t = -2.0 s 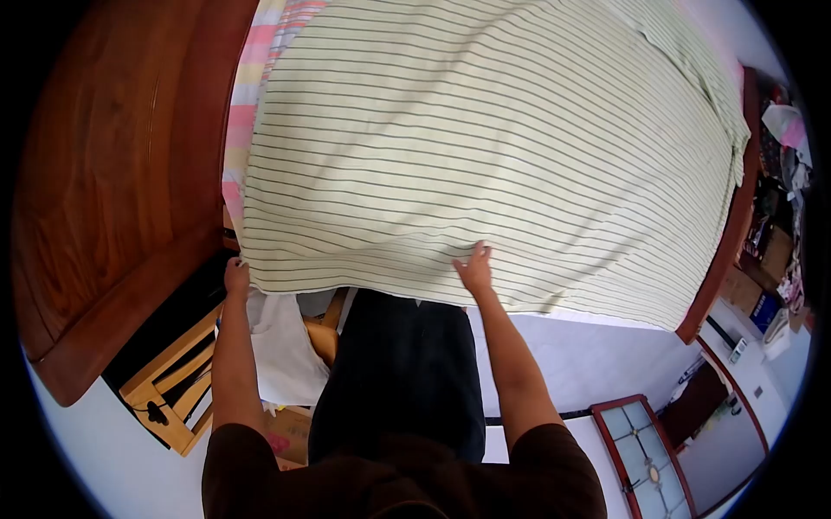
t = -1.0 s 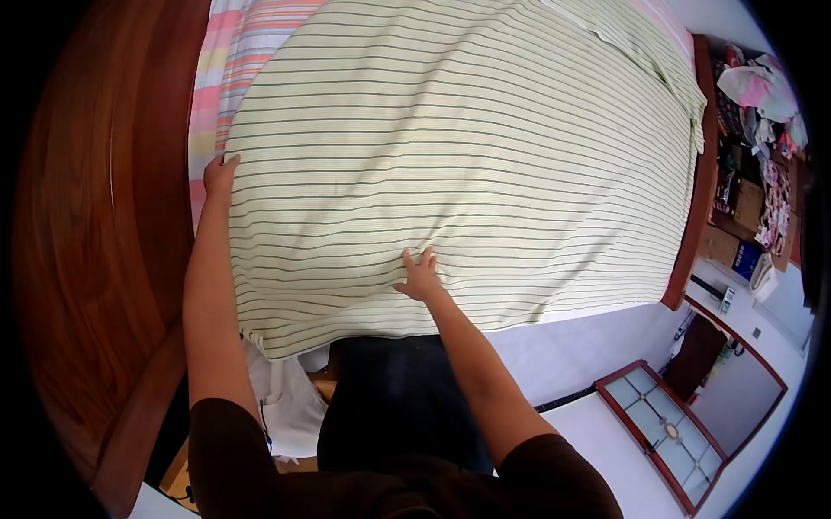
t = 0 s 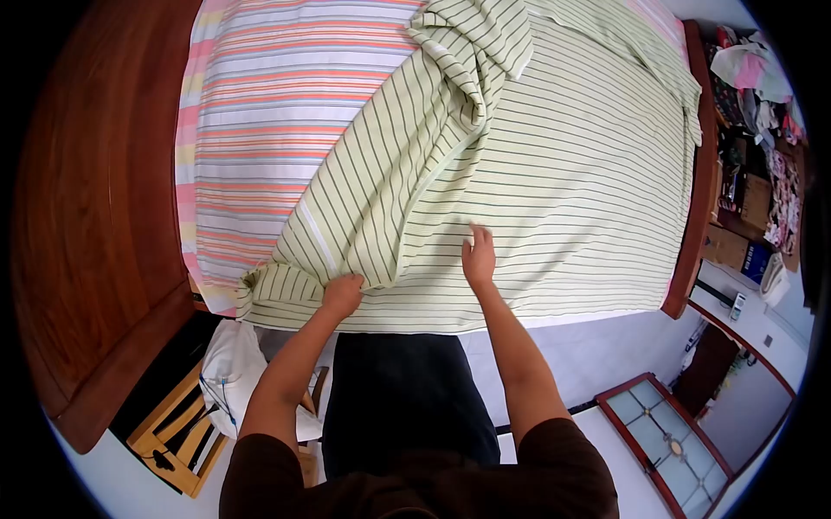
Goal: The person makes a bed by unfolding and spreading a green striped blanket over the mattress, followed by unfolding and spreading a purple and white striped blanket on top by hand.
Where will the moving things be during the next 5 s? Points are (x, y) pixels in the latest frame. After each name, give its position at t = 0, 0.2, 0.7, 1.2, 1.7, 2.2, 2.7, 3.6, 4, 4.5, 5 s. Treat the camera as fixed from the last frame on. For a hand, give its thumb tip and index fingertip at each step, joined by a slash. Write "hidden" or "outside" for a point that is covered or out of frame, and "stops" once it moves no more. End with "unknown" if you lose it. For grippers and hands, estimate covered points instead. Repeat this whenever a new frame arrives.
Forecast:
green striped blanket: (487, 175) (494, 172) (486, 178) (489, 183) (509, 180) (503, 180) (504, 181) (501, 188) (473, 135) (398, 130) (399, 155)
left hand: (359, 294)/(361, 280) (365, 290)/(363, 275) (365, 279)/(362, 266) (363, 280)/(358, 263) (363, 277)/(358, 265) (363, 277)/(358, 263) (362, 275)/(358, 264) (365, 285)/(367, 279) (242, 202)/(242, 195) (210, 216)/(199, 212) (225, 234)/(228, 231)
right hand: (467, 241)/(470, 224) (474, 177)/(472, 153) (519, 106)/(518, 102) (570, 256)/(571, 256) (478, 255)/(471, 248) (488, 158)/(491, 149) (482, 155)/(486, 156) (618, 296)/(616, 301) unknown

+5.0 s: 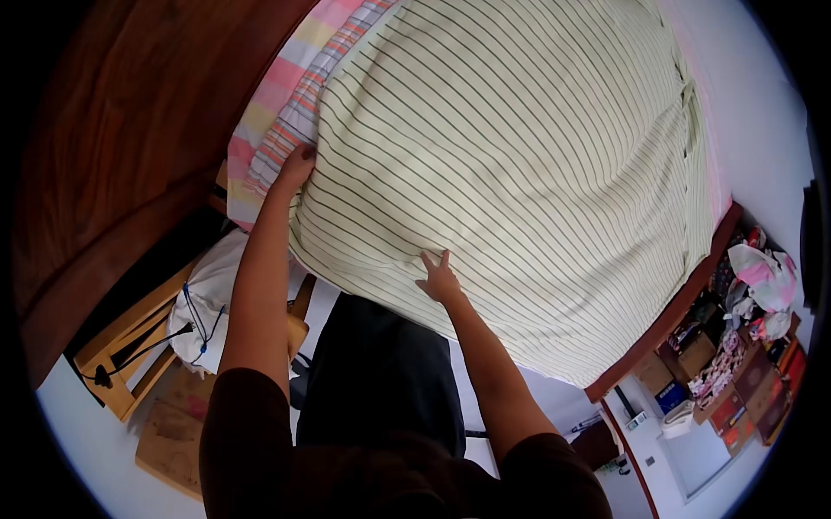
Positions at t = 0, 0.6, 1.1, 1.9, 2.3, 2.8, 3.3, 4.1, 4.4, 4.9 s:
green striped blanket: (500, 175) (475, 183) (484, 190) (499, 223) (540, 147) stops
left hand: (318, 151)/(317, 148) (240, 155)/(238, 155) (253, 169)/(248, 163) (242, 183)/(237, 166) (362, 253)/(376, 228) (423, 381)/(428, 365) (458, 424)/(462, 411) (566, 419)/(568, 410) (563, 426)/(565, 419) (587, 402)/(585, 398)
right hand: (420, 284)/(425, 253) (413, 283)/(422, 251) (411, 284)/(422, 251) (422, 286)/(428, 258) (456, 338)/(467, 326) (441, 436)/(444, 430) (438, 461)/(441, 455) (496, 463)/(497, 458) (536, 460)/(537, 457) (580, 436)/(580, 433)

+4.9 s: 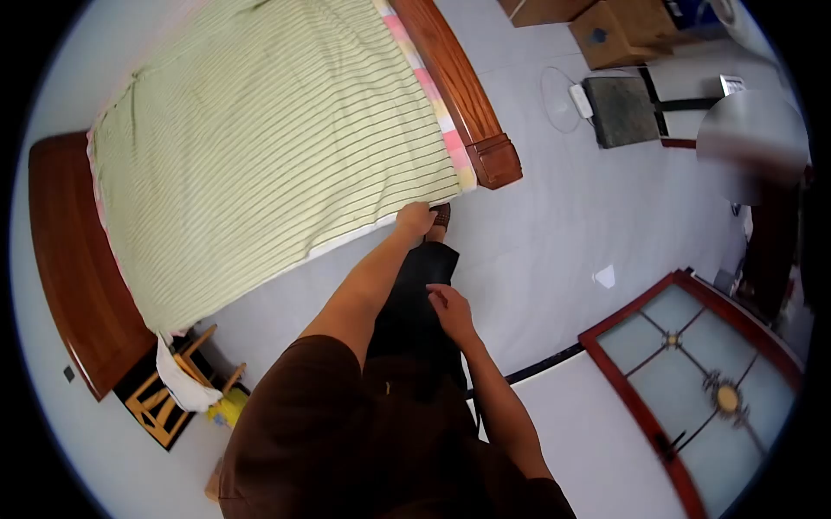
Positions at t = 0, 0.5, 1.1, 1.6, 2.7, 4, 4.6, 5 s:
green striped blanket: (266, 143) (304, 135) (309, 118) (284, 64) (284, 64) (208, 6) outside outside
left hand: (436, 212)/(427, 211) (456, 171)/(445, 170) (469, 167)/(463, 165) (461, 58)/(430, 61) (426, 30)/(402, 46) outside outside outside
right hand: (434, 296)/(432, 288) (493, 229)/(490, 225) (591, 182)/(585, 180) (585, 85)/(580, 88) outside outside outside outside

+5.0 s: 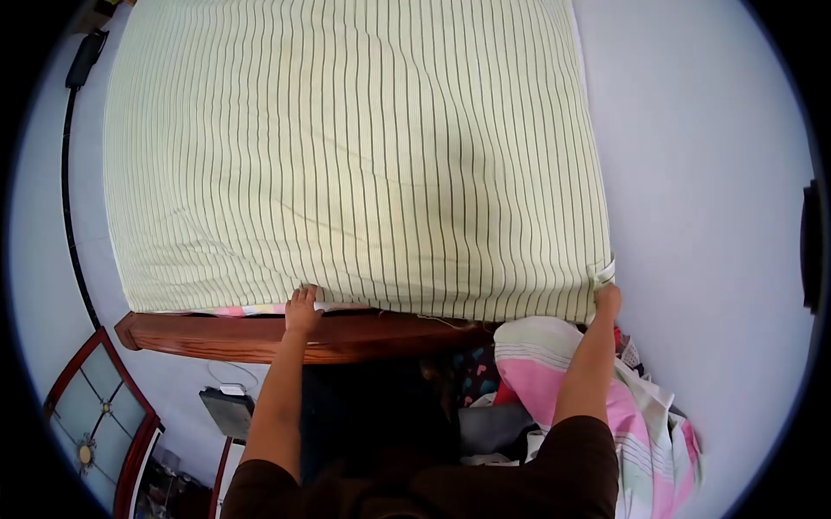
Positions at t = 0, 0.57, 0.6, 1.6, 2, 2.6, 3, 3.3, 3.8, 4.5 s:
green striped blanket: (364, 149) (376, 173) (376, 176) (394, 184) (394, 184) (331, 203) (286, 198) (269, 161) (270, 144) (270, 144)
left hand: (320, 312)/(313, 286) (316, 301)/(315, 283) (316, 298)/(314, 283) (346, 271)/(347, 251) (297, 307)/(293, 290) (292, 300)/(293, 297) (281, 328)/(282, 326) (297, 327)/(298, 320) (236, 382)/(234, 369) (212, 397)/(212, 381)
right hand: (606, 287)/(605, 289) (610, 284)/(601, 288) (610, 284)/(602, 288) (472, 223)/(455, 206) (492, 214)/(494, 191) (375, 292)/(374, 282) (367, 309)/(364, 304) (356, 331)/(360, 324) (323, 398)/(326, 386) outside

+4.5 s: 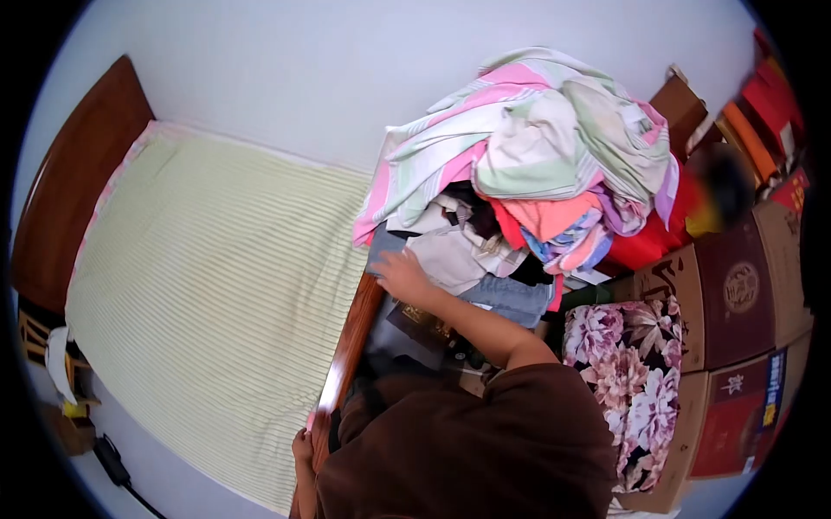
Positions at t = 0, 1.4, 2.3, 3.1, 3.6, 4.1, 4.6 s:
pink, green and white striped sheet: (526, 136) (513, 120) (416, 213) (308, 338) (311, 348) (338, 361) (435, 439)
left hand: (308, 431)/(304, 428) (331, 313)/(323, 291) (412, 288)/(407, 271) (260, 349)/(270, 336) (239, 378)/(248, 368) (271, 389)/(280, 379) (430, 448)/(435, 439)
right hand: (382, 283)/(376, 265) (556, 186)/(564, 175) (482, 261)/(450, 260) (367, 377)/(343, 348) (357, 419)/(349, 388) (434, 478)/(496, 443) outside/(504, 511)

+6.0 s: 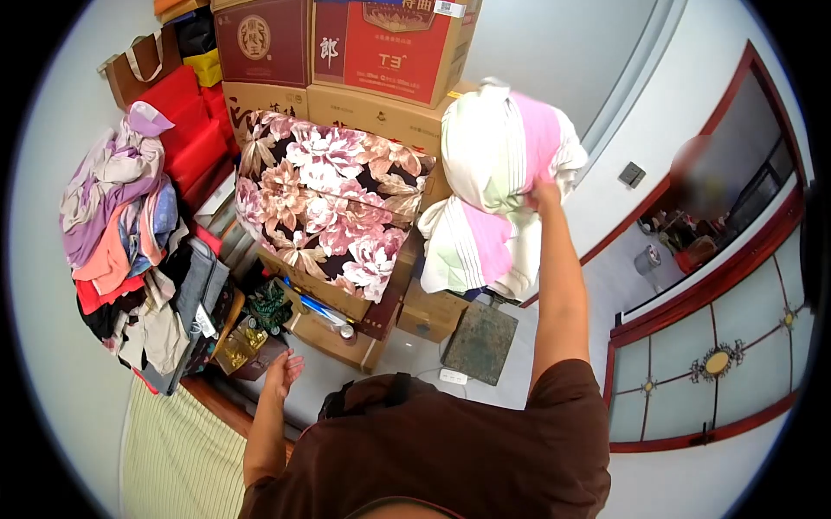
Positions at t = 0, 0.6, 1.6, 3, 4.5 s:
pink, green and white striped sheet: (500, 188) (511, 174) (481, 200) hidden hidden
purple and white striped blanket: (110, 182) (110, 182) (110, 182) (85, 203) (90, 283)
left hand: (285, 353)/(293, 351) (315, 353)/(321, 350) (272, 415)/(277, 410) (192, 447)/(196, 443) (125, 350)/(117, 343)
right hand: (535, 173)/(535, 180) (492, 153)/(501, 139) (419, 193)/(431, 173) (112, 146)/(116, 132) (71, 143)/(75, 136)

